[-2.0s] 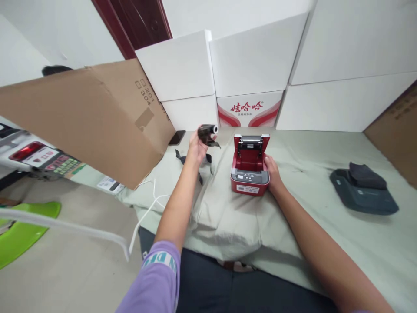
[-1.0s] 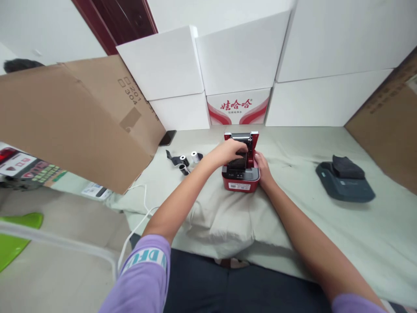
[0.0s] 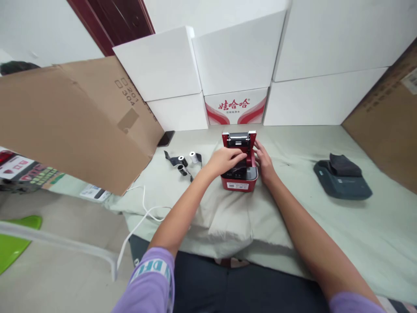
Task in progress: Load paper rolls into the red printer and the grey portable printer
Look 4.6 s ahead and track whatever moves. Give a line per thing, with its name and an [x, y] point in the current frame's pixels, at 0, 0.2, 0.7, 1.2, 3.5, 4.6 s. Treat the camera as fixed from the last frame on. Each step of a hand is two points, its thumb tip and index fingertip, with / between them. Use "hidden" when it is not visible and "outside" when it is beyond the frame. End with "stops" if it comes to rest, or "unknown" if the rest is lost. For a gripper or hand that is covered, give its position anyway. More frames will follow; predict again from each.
red printer with grey lid: [239, 170] [239, 170] [240, 169] [238, 170] [317, 139] [317, 139]
grey portable printer: [341, 181] [341, 181] [341, 181] [341, 181] [242, 169] [233, 176]
left hand: [244, 159]/[246, 162] [242, 175]/[243, 169] [237, 184]/[239, 182] [227, 162]/[226, 150] [238, 186]/[236, 157] [230, 193]/[227, 168]

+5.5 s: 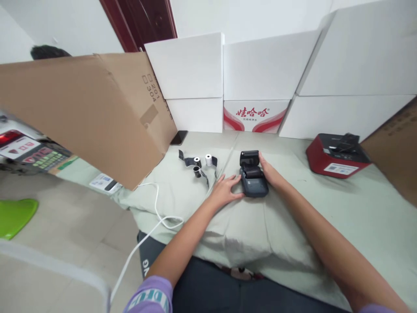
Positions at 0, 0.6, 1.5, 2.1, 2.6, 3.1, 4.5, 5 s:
black paper roll with long tail: [253, 172] [257, 185] [252, 160] [206, 137] [205, 151] hidden [208, 151] [208, 151]
small black paper roll: [194, 161] [194, 161] [194, 161] [194, 161] [194, 161] [194, 151] [254, 177] [256, 177]
left hand: [244, 196]/[242, 175] [247, 197]/[242, 175] [254, 198]/[248, 173] [252, 196]/[249, 176] [252, 195]/[249, 180] unknown
right hand: [261, 155]/[252, 155] [264, 173]/[260, 187] [258, 158]/[258, 156] [211, 142]/[209, 134] [208, 148]/[208, 145] [197, 154]/[194, 151] [253, 170]/[249, 169] [265, 160]/[269, 160]

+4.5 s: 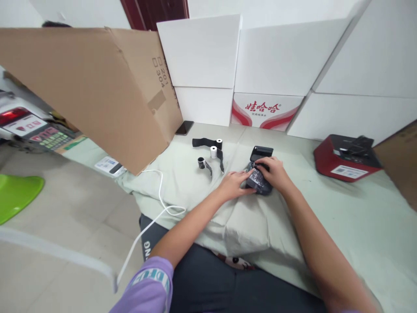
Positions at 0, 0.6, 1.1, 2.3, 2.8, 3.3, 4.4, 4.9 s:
red printer with grey lid: [346, 159] [346, 159] [346, 159] [346, 159] [346, 159] [345, 159] [264, 168] [263, 169]
grey portable printer: [260, 175] [260, 177] [258, 178] hidden [366, 204] stops
small black paper roll: [259, 173] [261, 173] [410, 199] stops
left hand: [255, 191]/[254, 170] [255, 191]/[258, 182] [246, 181]/[254, 168] [238, 183]/[248, 168] [245, 180]/[254, 167] [345, 154]/[327, 151] [251, 167]/[256, 163] [249, 166]/[249, 153]
right hand: [259, 166]/[255, 165] [273, 157]/[277, 157] [263, 170]/[262, 160] unknown

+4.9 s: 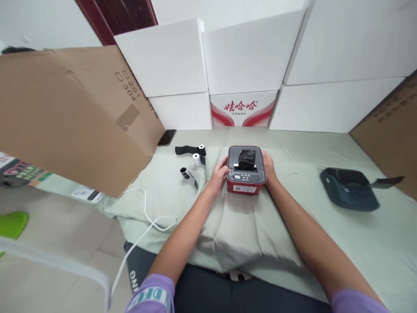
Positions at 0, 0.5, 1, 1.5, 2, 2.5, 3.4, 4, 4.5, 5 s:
black paper roll with white core: [247, 159] [247, 159] [246, 167] [243, 160] [183, 155] [179, 159] [182, 158] [184, 160] [183, 162] [185, 168]
left hand: [230, 171]/[231, 157] [230, 168]/[230, 157] [243, 165]/[248, 167] [248, 167]/[248, 159] [186, 158]/[182, 154] [183, 162]/[177, 162] [186, 157]/[187, 153] [185, 159]/[191, 153] [183, 162]/[188, 158] [187, 161]/[189, 156]

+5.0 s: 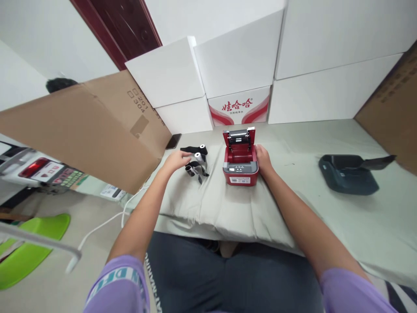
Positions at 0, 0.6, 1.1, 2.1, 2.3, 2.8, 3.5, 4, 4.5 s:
red printer with grey lid: [240, 165] [240, 165] [240, 165] [240, 165] [240, 165] [240, 165] [241, 164] [242, 163] [248, 158]
black paper roll with long tail: [198, 150] [198, 131] [224, 141] [242, 155] [242, 154] [239, 164] [241, 167] [338, 117] [338, 117]
left hand: [190, 158]/[192, 155] [199, 132]/[198, 128] [217, 139]/[220, 138] [238, 152]/[239, 149] [234, 156]/[239, 153] [241, 165]/[241, 160] [226, 162]/[232, 155] [229, 158]/[228, 144] [247, 178]/[231, 148]

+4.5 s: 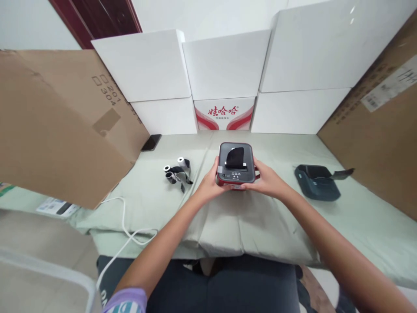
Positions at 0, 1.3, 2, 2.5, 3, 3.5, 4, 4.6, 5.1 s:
red printer with grey lid: [236, 166] [306, 145] stops
grey portable printer: [317, 183] [317, 183] [227, 176] [226, 175] [225, 173] stops
left hand: [235, 187]/[218, 154] [319, 175]/[295, 151] [223, 193]/[218, 162] [221, 193]/[218, 167] stops
right hand: [240, 187]/[240, 158] [338, 159]/[331, 162] [236, 163]/[228, 163] [230, 174]/[235, 163] [223, 175]/[236, 161] [225, 172]/[235, 161] [225, 172]/[233, 161] stops

